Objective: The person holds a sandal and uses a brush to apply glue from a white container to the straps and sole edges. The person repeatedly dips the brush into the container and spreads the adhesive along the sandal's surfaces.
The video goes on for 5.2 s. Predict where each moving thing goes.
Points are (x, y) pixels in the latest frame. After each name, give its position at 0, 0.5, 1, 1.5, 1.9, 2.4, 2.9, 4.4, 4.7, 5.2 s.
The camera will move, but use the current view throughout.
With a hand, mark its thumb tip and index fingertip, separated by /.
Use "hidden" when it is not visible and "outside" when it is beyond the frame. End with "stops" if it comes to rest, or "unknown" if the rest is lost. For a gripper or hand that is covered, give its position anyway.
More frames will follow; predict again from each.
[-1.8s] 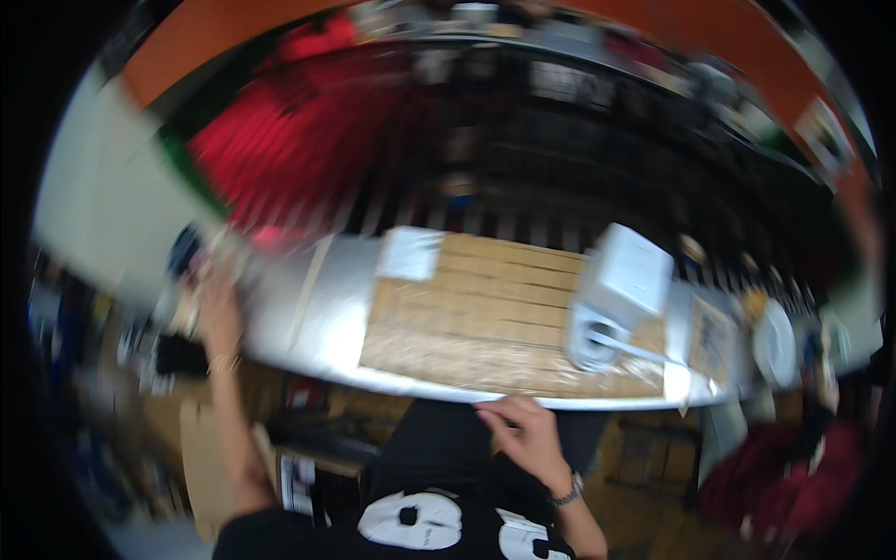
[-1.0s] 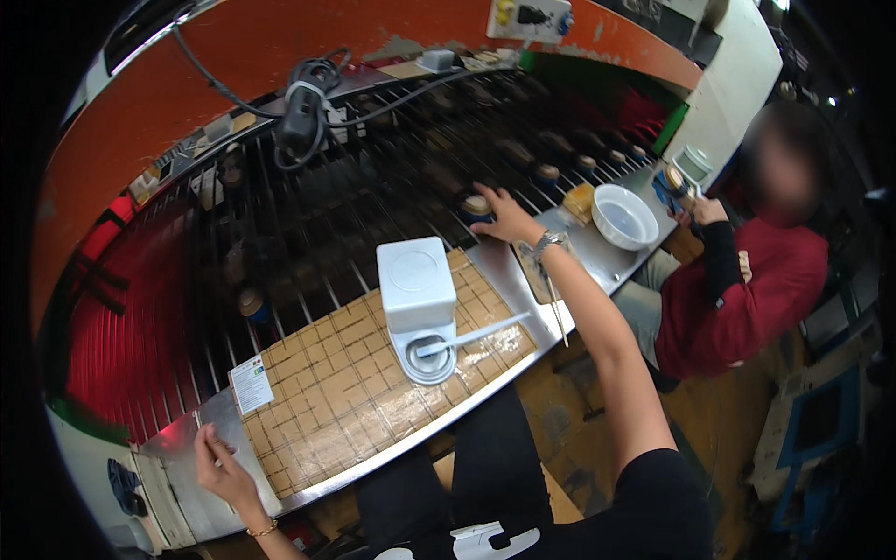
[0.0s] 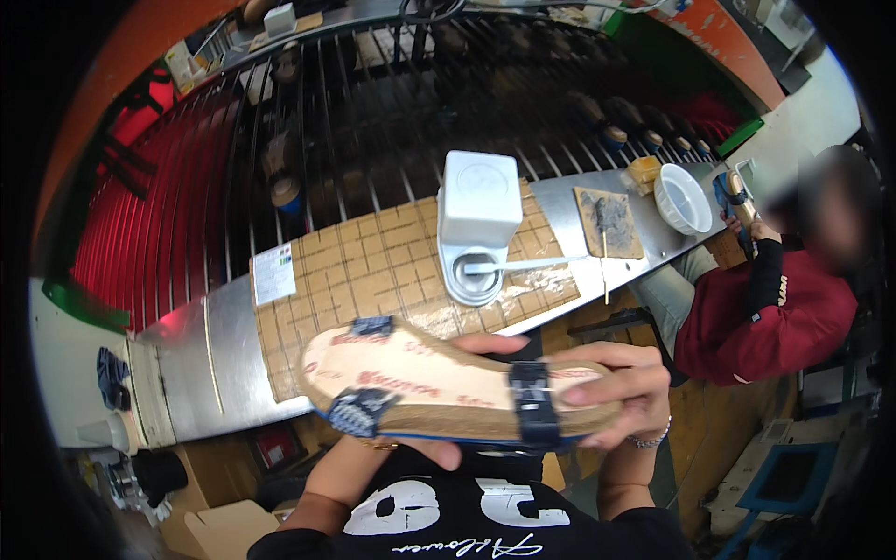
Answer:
sandal on blue last: (455, 392) (287, 367) (293, 366) (367, 369) (434, 353) (457, 357) (466, 358) (477, 371) (467, 365) (440, 346)
white plastic glue brush: (521, 265) (516, 268) (513, 261) (514, 279) (514, 302) (507, 289) (528, 312) (550, 344) (547, 381) (517, 333)
left hand: (460, 474)/(498, 331) (291, 458)/(233, 313) (343, 387)/(228, 296) (410, 352)/(315, 305) (440, 344)/(349, 284) (452, 358)/(365, 278) (450, 370)/(375, 280) (431, 376)/(378, 287) (419, 370)/(367, 282) (426, 349)/(324, 298)
right hand: (579, 442)/(566, 378) (537, 275)/(520, 260) (524, 271)/(526, 263) (522, 276)/(521, 278) (530, 309)/(532, 287) (529, 294)/(527, 274) (552, 313)/(550, 290) (574, 340)/(567, 316) (574, 351)/(566, 329) (540, 340)/(541, 315)

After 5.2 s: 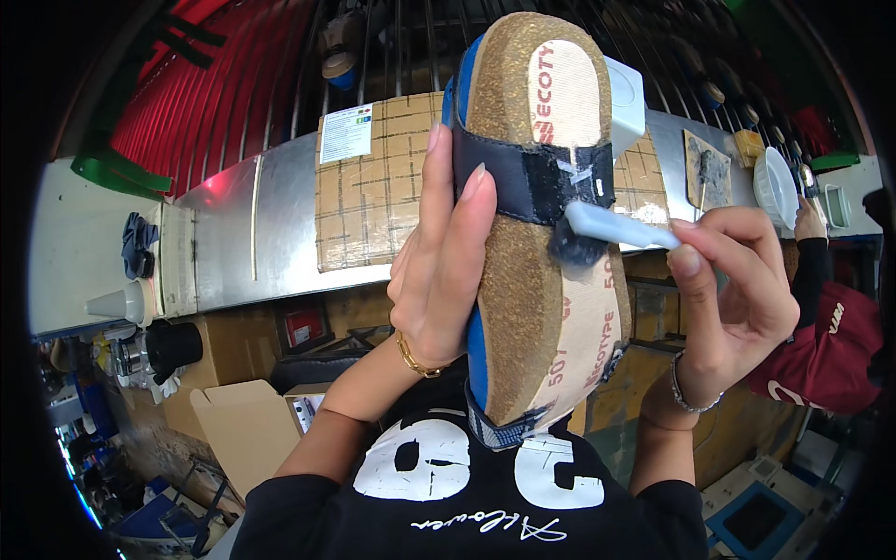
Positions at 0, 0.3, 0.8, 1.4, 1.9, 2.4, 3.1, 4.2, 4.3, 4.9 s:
sandal on blue last: (539, 231) (534, 230) (532, 234) (507, 226) (511, 226) (536, 245) (496, 192) (506, 212) (501, 215) (490, 192)
white plastic glue brush: (644, 234) (646, 233) (640, 228) (616, 300) (593, 353) (604, 337) (597, 277) (593, 309) (588, 312) (614, 302)
left hand: (530, 227)/(428, 130) (528, 223)/(438, 130) (520, 216)/(445, 127) (497, 196)/(426, 120) (490, 183)/(424, 111) (532, 201)/(479, 112) (497, 157)/(406, 90) (506, 167)/(442, 83) (498, 171)/(435, 90) (488, 158)/(400, 92)
right hand: (664, 250)/(680, 219) (672, 269)/(690, 237) (656, 234)/(671, 203) (630, 297)/(640, 268) (607, 347)/(626, 324) (632, 313)/(625, 276) (610, 288)/(621, 256) (611, 311)/(619, 278) (610, 313)/(612, 282) (624, 297)/(625, 270)

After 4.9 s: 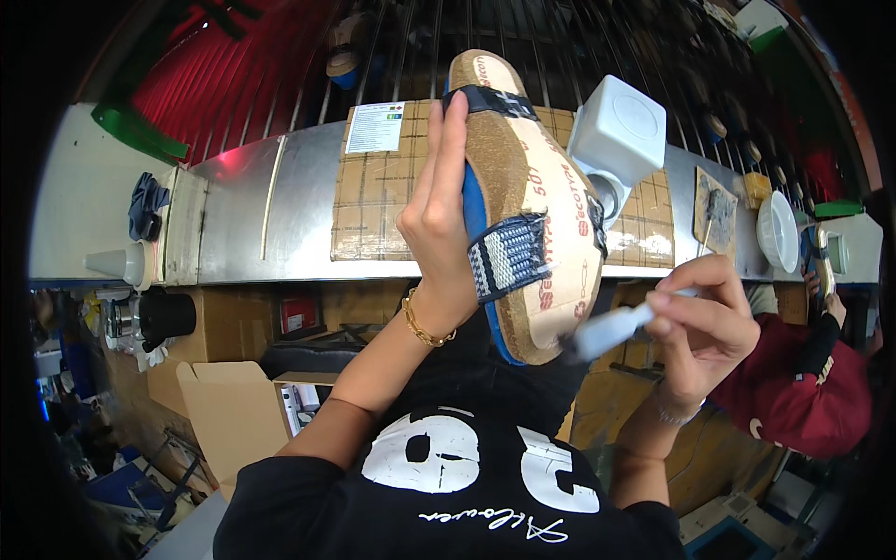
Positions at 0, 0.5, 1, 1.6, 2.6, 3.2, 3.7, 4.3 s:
sandal on blue last: (525, 203) (509, 195) (525, 201) (529, 202) (499, 206) (492, 232) (477, 226) (433, 226)
white plastic glue brush: (630, 321) (583, 323) (614, 284) (638, 307) (579, 321) (596, 340) (595, 325) (624, 218)
left hand: (526, 170)/(456, 92) (510, 158)/(434, 85) (524, 170)/(464, 85) (523, 165)/(464, 82) (510, 179)/(479, 102) (517, 191)/(497, 121) (548, 232)/(486, 129) (359, 151)/(482, 150)
right hand: (638, 317)/(645, 292) (608, 346)/(610, 322) (617, 294)/(640, 270) (632, 315)/(658, 288) (601, 322)/(605, 304) (609, 333)/(622, 314) (605, 325)/(617, 299) (637, 225)/(639, 221)

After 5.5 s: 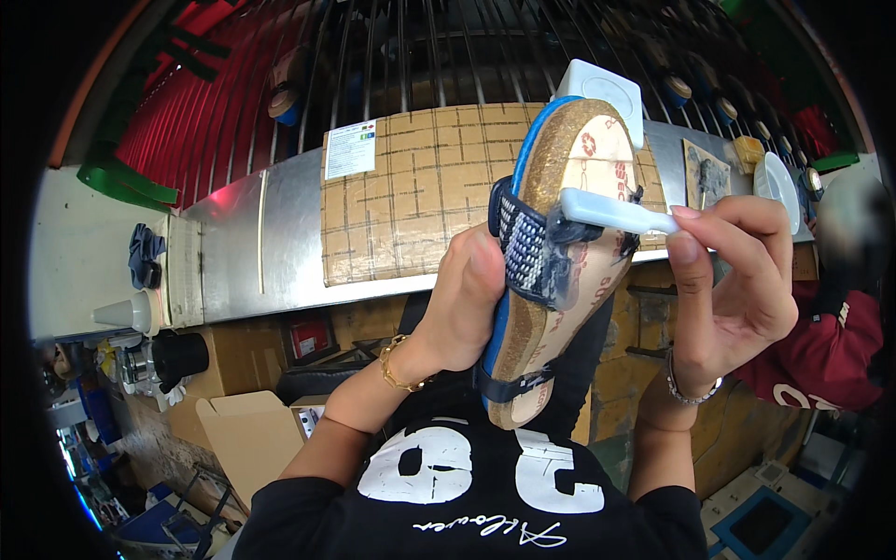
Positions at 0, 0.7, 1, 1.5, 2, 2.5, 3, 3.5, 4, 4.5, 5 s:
sandal on blue last: (560, 259) (553, 266) (555, 267) (524, 259) (532, 243) (549, 260) (542, 275) (516, 274) (515, 274) (461, 229) (487, 241)
white plastic glue brush: (647, 220) (649, 251) (643, 262) (614, 231) (617, 240) (638, 204) (614, 236) (592, 309) (591, 332) (594, 293) (578, 288)
left hand: (466, 234)/(568, 249) (453, 236)/(561, 245) (448, 235)/(567, 232) (358, 184)/(552, 169) (417, 187)/(561, 192) (437, 179)/(570, 191) (431, 164)/(577, 167) (364, 164)/(536, 147) (357, 170)/(516, 139) (304, 162)/(469, 108) (327, 158)/(494, 115)
right hand: (659, 232)/(678, 203) (664, 255)/(683, 224) (656, 274)/(675, 232) (628, 238)/(639, 208) (624, 277)/(650, 253) (651, 234)/(684, 207) (634, 239)/(639, 212) (626, 306)/(621, 276) (625, 337)/(618, 297) (610, 293)/(613, 268) (594, 286)/(606, 268)

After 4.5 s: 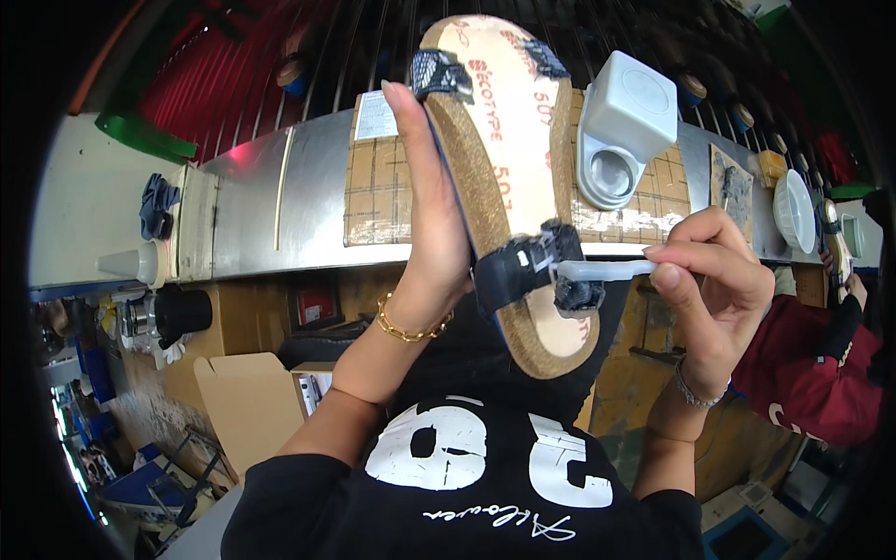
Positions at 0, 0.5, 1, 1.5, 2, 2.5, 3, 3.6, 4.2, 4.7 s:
sandal on blue last: (507, 189) (531, 204) (529, 218) (518, 206) (431, 164) (448, 160) (495, 187) hidden hidden (490, 203)
white plastic glue brush: (630, 267) (617, 260) (619, 277) (625, 341) (604, 305) (589, 310) (590, 364) (585, 353) (596, 347) (554, 371)
left hand: (361, 98)/(522, 78) (384, 98)/(547, 86) (383, 101)/(542, 87) (346, 119)/(504, 81) (425, 165)/(251, 147) (388, 151)/(291, 104) (388, 66)/(510, 72) unknown
right hand: (645, 270)/(651, 244) (629, 261)/(649, 240) (644, 280)/(644, 252) (650, 328)/(650, 294) (616, 326)/(626, 294) (617, 315)/(612, 289) (615, 341)/(613, 328) (612, 334)/(609, 321) (616, 329)/(614, 308) (589, 348)/(579, 334)

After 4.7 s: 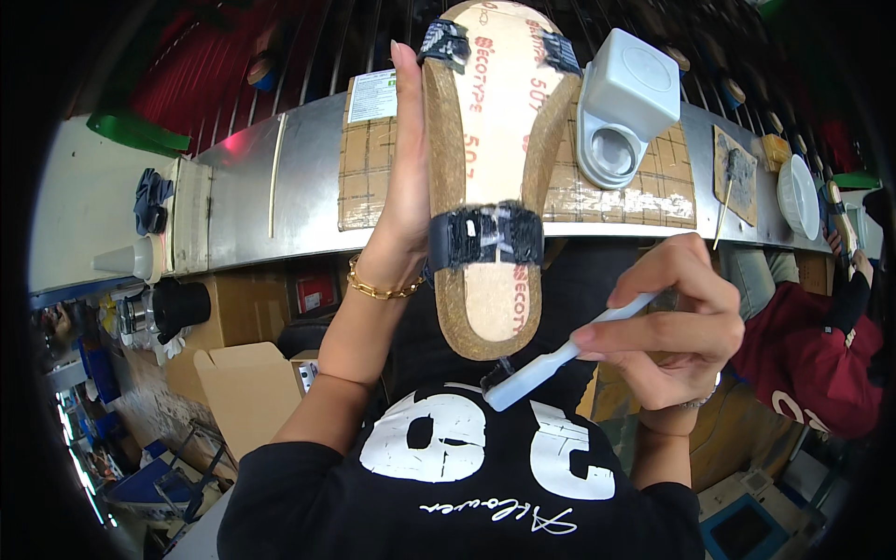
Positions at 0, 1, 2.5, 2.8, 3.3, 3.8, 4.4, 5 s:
sandal on blue last: (493, 175) (536, 183) (464, 17) (463, 6) (473, 18) stops
white plastic glue brush: (563, 354) (604, 257) (760, 156) (719, 72) (737, 64) (791, 223) (650, 166) (642, 173)
sandal on blue last: (680, 62) (680, 62) (680, 62) (680, 62) (701, 45) (707, 187) (330, 154) (419, 189)
left hand: (368, 50)/(520, 49) (407, 46)/(571, 66) (433, 0)/(475, 4) (430, 1)/(459, 1) outside/(474, 14) (656, 248)/(665, 166) (312, 202)/(301, 110) (501, 160)/(373, 79)
right hand: (600, 330)/(590, 315) (620, 263)/(624, 232) (765, 161)/(727, 176) (684, 67)/(703, 91) (709, 51)/(722, 69) (751, 281)/(748, 248) (662, 178)/(661, 167) (654, 178)/(654, 173)

